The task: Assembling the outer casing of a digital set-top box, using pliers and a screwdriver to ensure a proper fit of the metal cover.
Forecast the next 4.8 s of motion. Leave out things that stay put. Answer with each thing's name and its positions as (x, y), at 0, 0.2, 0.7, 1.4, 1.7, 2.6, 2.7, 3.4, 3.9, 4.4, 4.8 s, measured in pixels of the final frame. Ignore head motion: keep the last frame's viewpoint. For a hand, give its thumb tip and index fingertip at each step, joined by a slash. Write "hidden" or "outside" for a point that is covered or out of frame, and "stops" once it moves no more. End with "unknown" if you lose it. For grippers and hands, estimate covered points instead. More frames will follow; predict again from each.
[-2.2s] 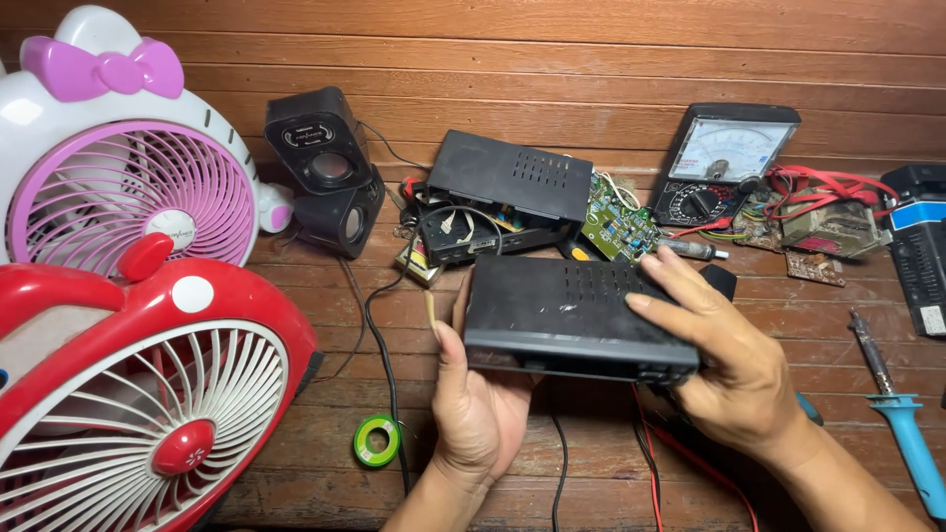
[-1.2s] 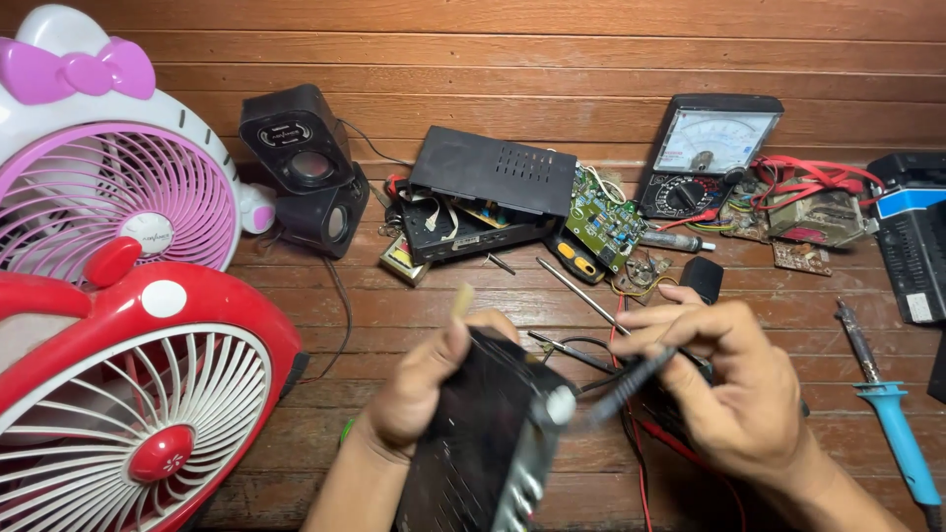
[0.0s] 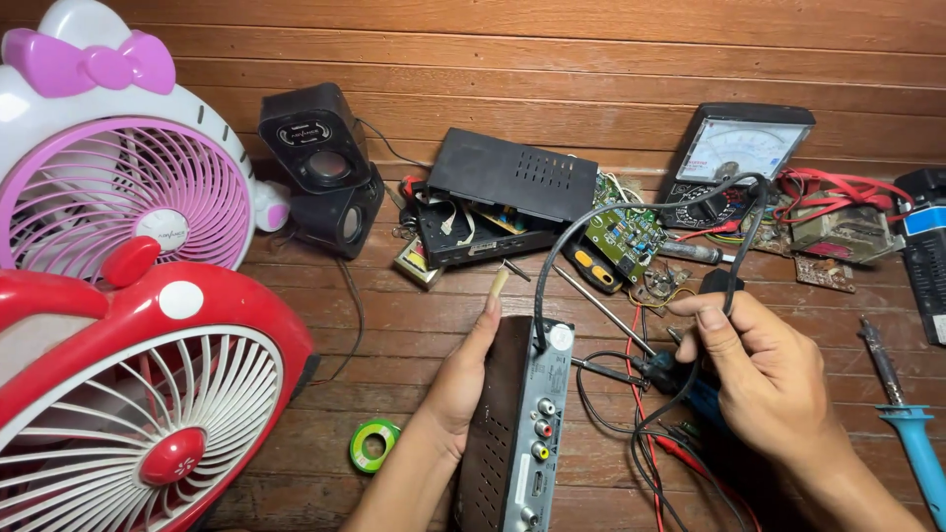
black set-top box: (514, 426) (524, 430) (546, 430) (554, 419) (555, 401) (673, 319) (673, 314) (742, 278) (815, 240) (676, 301) (571, 334)
black power cord: (743, 244) (755, 259) (656, 297) (669, 301) (645, 276) (602, 480) (602, 480) (611, 359) (411, 399) (412, 516) outside
left hand: (497, 301)/(546, 331) (510, 306)/(537, 297) (528, 317)/(543, 343) (527, 317)/(525, 341) (493, 304)/(501, 341) (618, 404)/(604, 346) (611, 396)/(599, 347) (582, 432)/(600, 402) (334, 436)/(398, 218) (378, 418)/(323, 184) (603, 365)/(599, 309)
right hand: (704, 310)/(673, 307) (684, 333)/(749, 260) (631, 385)/(635, 367) (633, 369)/(627, 334) (591, 435)/(591, 359) (735, 300)/(696, 311) (738, 296)/(701, 301) (896, 302)/(786, 275) (846, 356)/(788, 239) (744, 373)/(685, 298) (663, 396)/(622, 336)

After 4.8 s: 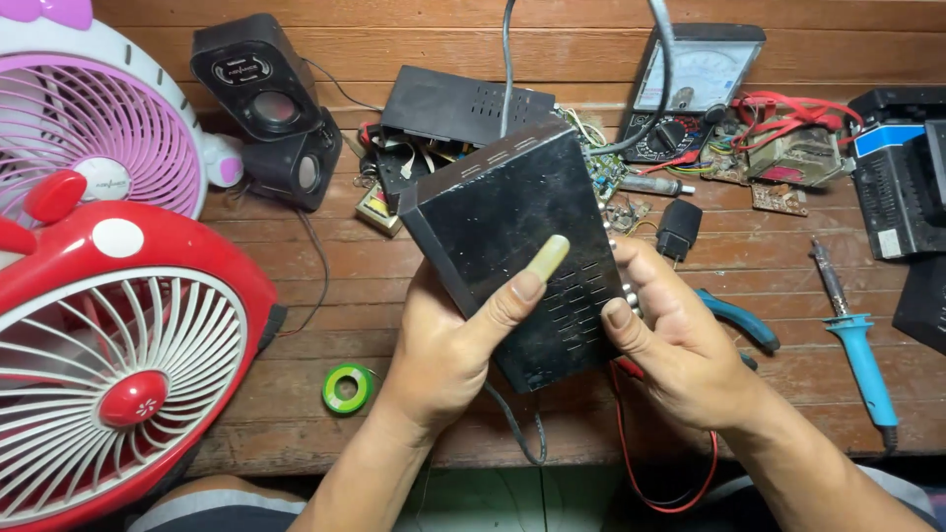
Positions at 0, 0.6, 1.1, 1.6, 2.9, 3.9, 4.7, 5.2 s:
black set-top box: (520, 251) (320, 173) (276, 167) (216, 161) (419, 226) (556, 316) (566, 288) outside
black power cord: (510, 421) (425, 374) (403, 362) (387, 344) (493, 372) (575, 268) (668, 288) outside
slim metal tweezers: (580, 288) (581, 289) (565, 258) (538, 316) (569, 296) stops
left hand: (547, 270)/(547, 224) (293, 208)/(277, 132) (250, 199)/(234, 141) (182, 211)/(159, 149) (395, 202)/(400, 156) (577, 314)/(551, 250) (576, 342)/(523, 253) (563, 355)/(554, 221)
right hand: (610, 303)/(575, 255) (588, 324)/(611, 291) (581, 279)/(596, 269) (554, 325)/(577, 328) (580, 244)/(576, 243) (599, 261)/(585, 240) (557, 366)/(602, 281) outside

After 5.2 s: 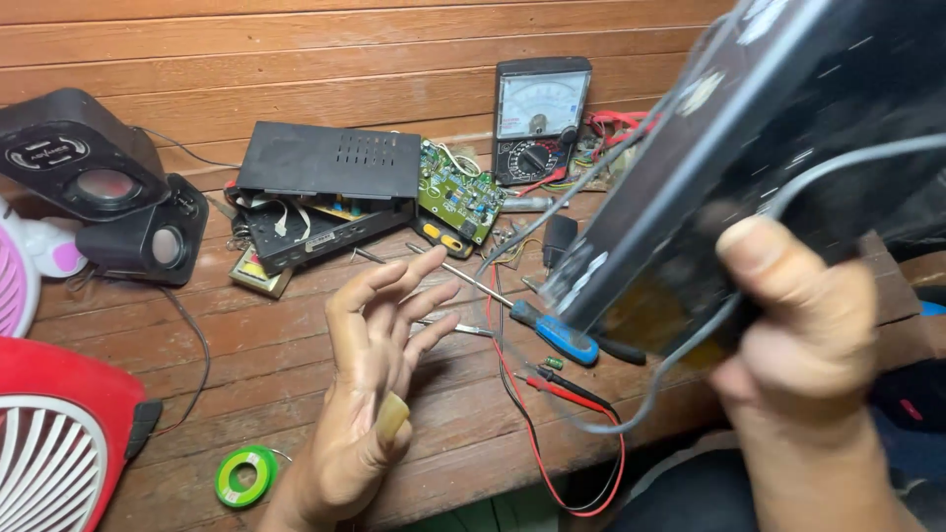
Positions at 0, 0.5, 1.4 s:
black set-top box: (761, 170) (892, 53) (811, 93)
black power cord: (769, 207) (822, 72) (796, 103)
left hand: (398, 422)/(404, 272) (380, 374)/(378, 262) (411, 355)/(384, 266)
right hand: (734, 231)/(751, 150) (931, 111)/(918, 98) (859, 78)/(852, 53)

